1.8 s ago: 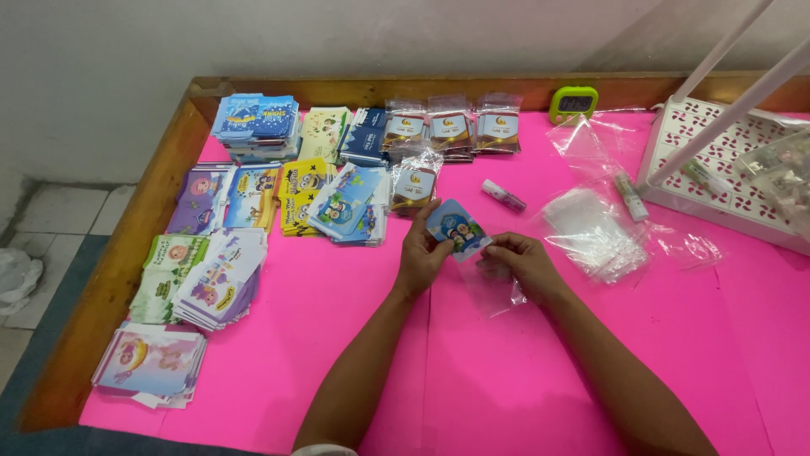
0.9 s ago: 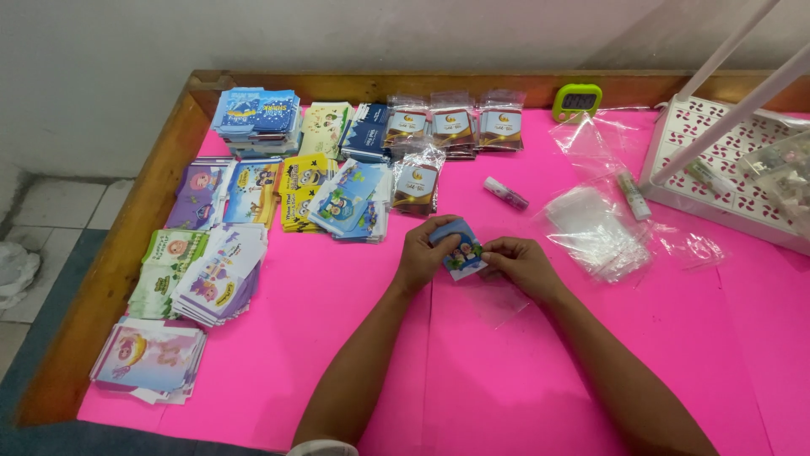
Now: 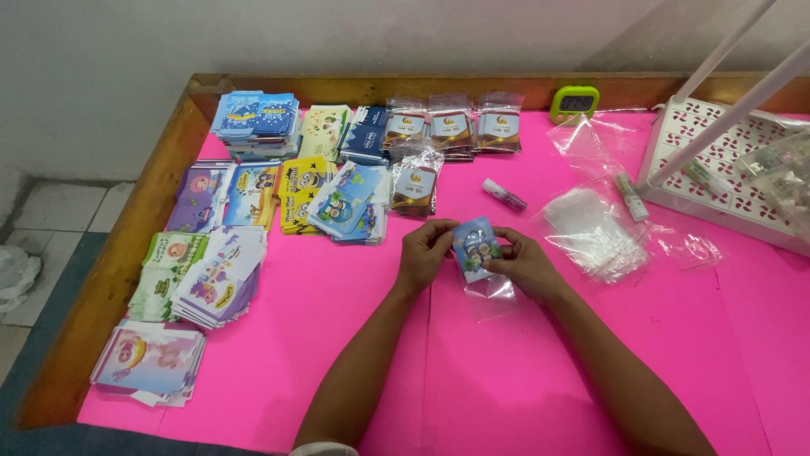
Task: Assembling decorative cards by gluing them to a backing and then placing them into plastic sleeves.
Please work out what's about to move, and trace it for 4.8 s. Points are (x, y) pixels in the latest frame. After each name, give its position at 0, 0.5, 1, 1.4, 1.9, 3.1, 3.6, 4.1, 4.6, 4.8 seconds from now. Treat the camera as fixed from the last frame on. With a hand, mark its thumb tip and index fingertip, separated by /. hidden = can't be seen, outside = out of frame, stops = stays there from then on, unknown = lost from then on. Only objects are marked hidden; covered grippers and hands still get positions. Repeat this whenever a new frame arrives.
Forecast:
blue cartoon card: (476, 248) (483, 266) (485, 274) (485, 276) (488, 277) (473, 241) (476, 238) (475, 200) (462, 187) (461, 184)
clear plastic sleeve: (487, 281) (488, 280) (486, 274) (487, 275) (488, 276) (471, 236) (469, 230) (475, 196) (462, 185) (461, 182)
purple and white glue stick: (504, 195) (504, 195) (504, 195) (504, 195) (504, 195) (504, 195) (514, 193) (530, 193) (524, 195) (524, 195)
left hand: (450, 234)/(458, 223) (459, 240)/(468, 236) (474, 255)/(473, 242) (473, 254)/(476, 242) (475, 253)/(478, 243) (457, 230)/(456, 201) (493, 270)/(489, 265) (472, 222)/(471, 223) (494, 226)/(471, 198) (494, 223)/(470, 196)
right hand: (481, 267)/(482, 229) (482, 267)/(484, 224) (483, 259)/(487, 234) (483, 258)/(488, 226) (484, 258)/(488, 228) (495, 238)/(502, 214) (502, 233)/(509, 214) (515, 230)/(514, 212) stops

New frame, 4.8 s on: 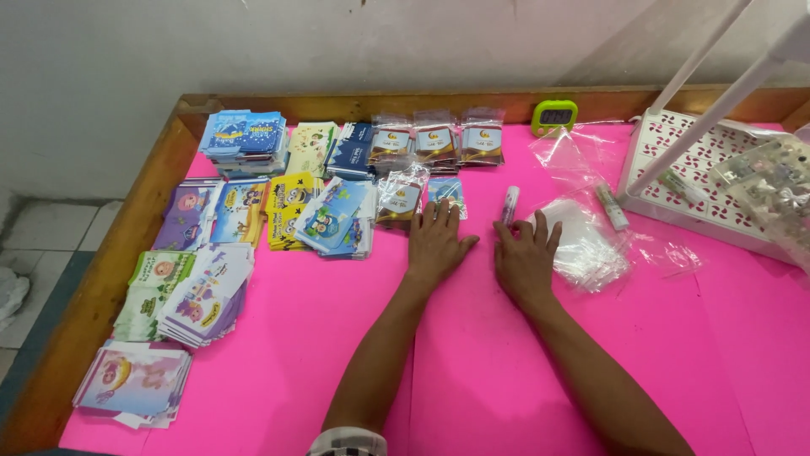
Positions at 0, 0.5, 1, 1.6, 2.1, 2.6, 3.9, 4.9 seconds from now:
purple and white glue stick: (509, 205) (509, 205) (509, 205) (509, 205) (509, 205) (506, 208) (541, 217) (485, 262)
blue cartoon card with white reverse: (332, 215) (332, 215) (332, 215) (332, 215) (332, 212) (339, 213) (468, 266) (475, 256)
left hand: (479, 236)/(455, 209) (477, 237)/(457, 207) (435, 203)/(409, 189) (440, 203)/(413, 183) (373, 219)/(351, 199) (354, 224)/(359, 225) (457, 239)/(459, 230) (461, 234)/(462, 221)
right hand: (500, 244)/(497, 225) (495, 246)/(492, 225) (493, 246)/(492, 224) (508, 247)/(509, 222) (529, 248)/(527, 219) (501, 245)/(491, 226) (534, 229)/(566, 207) (481, 281)/(488, 241)

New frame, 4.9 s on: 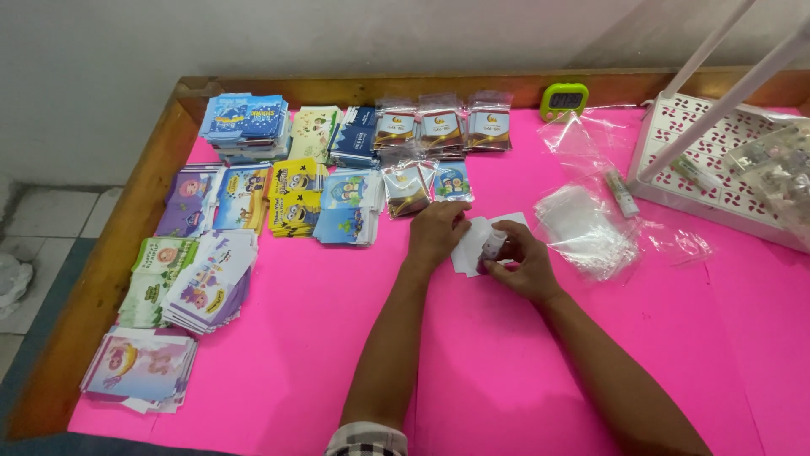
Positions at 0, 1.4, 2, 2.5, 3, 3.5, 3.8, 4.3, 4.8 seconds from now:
purple and white glue stick: (492, 248) (498, 256) (490, 238) (470, 223) (458, 217) (462, 237) (465, 252) (484, 270) (513, 188)
left hand: (467, 221)/(468, 207) (466, 224)/(469, 212) (438, 198)/(444, 177) (435, 197)/(446, 182) (448, 206)/(454, 193) (459, 223)/(460, 202) (462, 225)/(460, 202) (461, 224)/(459, 201) (467, 221)/(465, 201)
right hand: (487, 267)/(495, 227) (493, 272)/(493, 249) (477, 253)/(490, 235) (460, 234)/(470, 214) (452, 232)/(456, 209) (459, 252)/(459, 230) (464, 266)/(463, 243) (492, 280)/(485, 257) (505, 197)/(518, 175)

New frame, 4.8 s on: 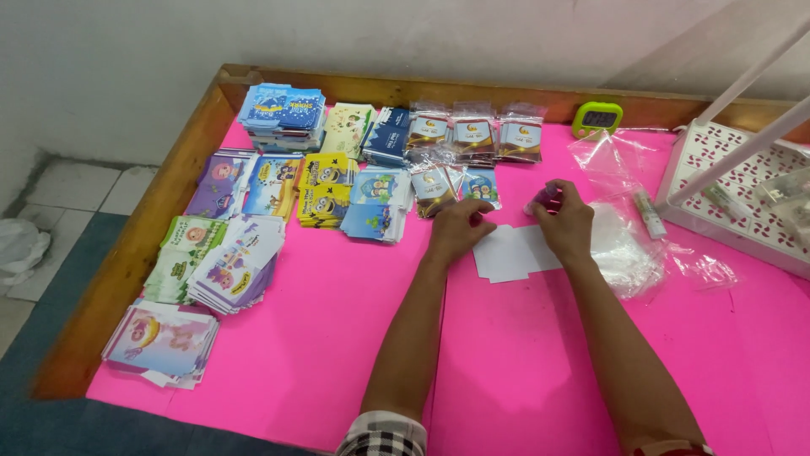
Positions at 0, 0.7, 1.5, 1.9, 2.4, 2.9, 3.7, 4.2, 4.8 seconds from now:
left hand: (492, 228)/(492, 208) (500, 244)/(505, 230) (492, 287)/(496, 274) (498, 282)/(497, 275) (495, 270)/(495, 268) (493, 270)/(496, 280) (456, 248)/(474, 232) (477, 262)/(486, 249) (482, 272)/(489, 237)
right hand: (533, 207)/(548, 186) (523, 265)/(526, 237) (504, 284)/(505, 266) (505, 278)/(508, 266) (508, 279)/(510, 275) (517, 279)/(511, 280) (514, 284)/(510, 281) (512, 283)/(509, 279) (504, 280)/(523, 234)

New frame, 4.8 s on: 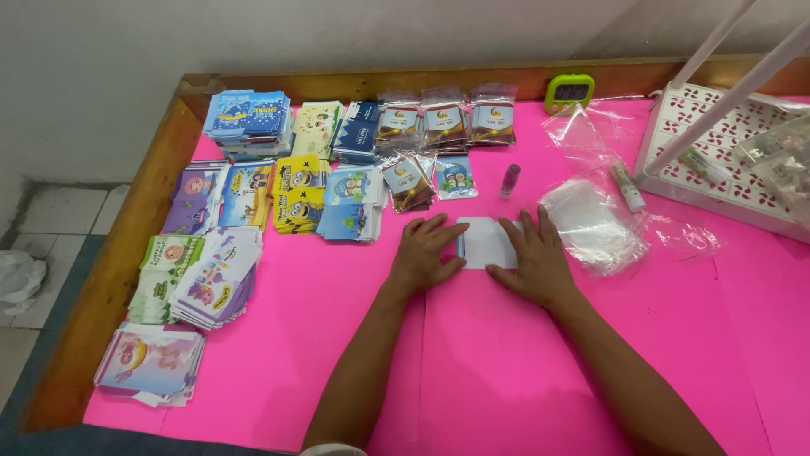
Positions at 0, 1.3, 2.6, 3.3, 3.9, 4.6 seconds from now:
blue cartoon card with white reverse: (487, 242) (480, 242) (477, 243) (470, 242) (473, 237) (475, 245)
left hand: (464, 262)/(467, 226) (464, 262)/(465, 218) (459, 256)/(466, 223) (473, 257)/(465, 255) (459, 238)/(458, 247) (469, 249)/(467, 235)
right hand: (485, 269)/(501, 219) (516, 251)/(532, 211) (489, 261)/(487, 238) (491, 267)/(498, 220) (502, 249)/(522, 207) (543, 237)/(555, 213)

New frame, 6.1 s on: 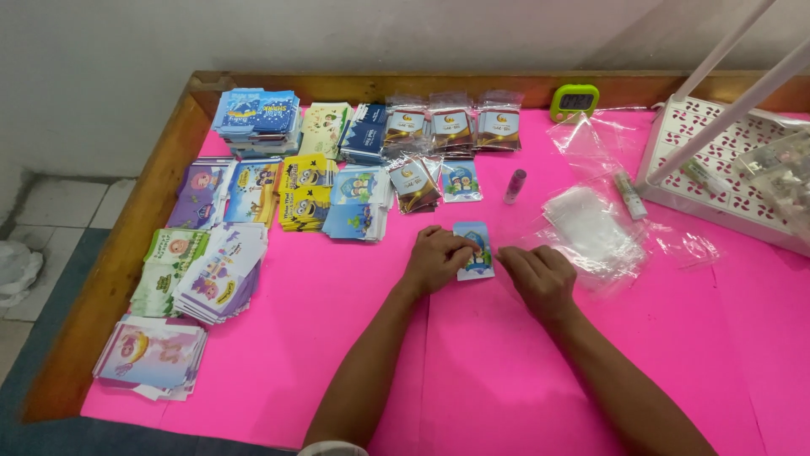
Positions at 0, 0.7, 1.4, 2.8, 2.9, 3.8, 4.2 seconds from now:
blue cartoon card with white reverse: (473, 250) (466, 243) (461, 218) (469, 237) (469, 239) (476, 249) (483, 264)
clear plastic sleeve: (532, 243) (511, 234) (500, 271) (485, 293) (484, 294) (493, 293) (492, 289)
left hand: (471, 245)/(477, 248) (465, 237)/(468, 243) (454, 228)/(465, 210) (444, 228)/(471, 230) (454, 234)/(472, 233) (465, 244)/(467, 217) (465, 240)/(471, 233)
right hand: (501, 252)/(499, 255) (531, 238)/(528, 230) (517, 245)/(520, 232) (493, 257)/(494, 250) (493, 257)/(492, 251) (492, 273)/(498, 234) (491, 270)/(499, 231)

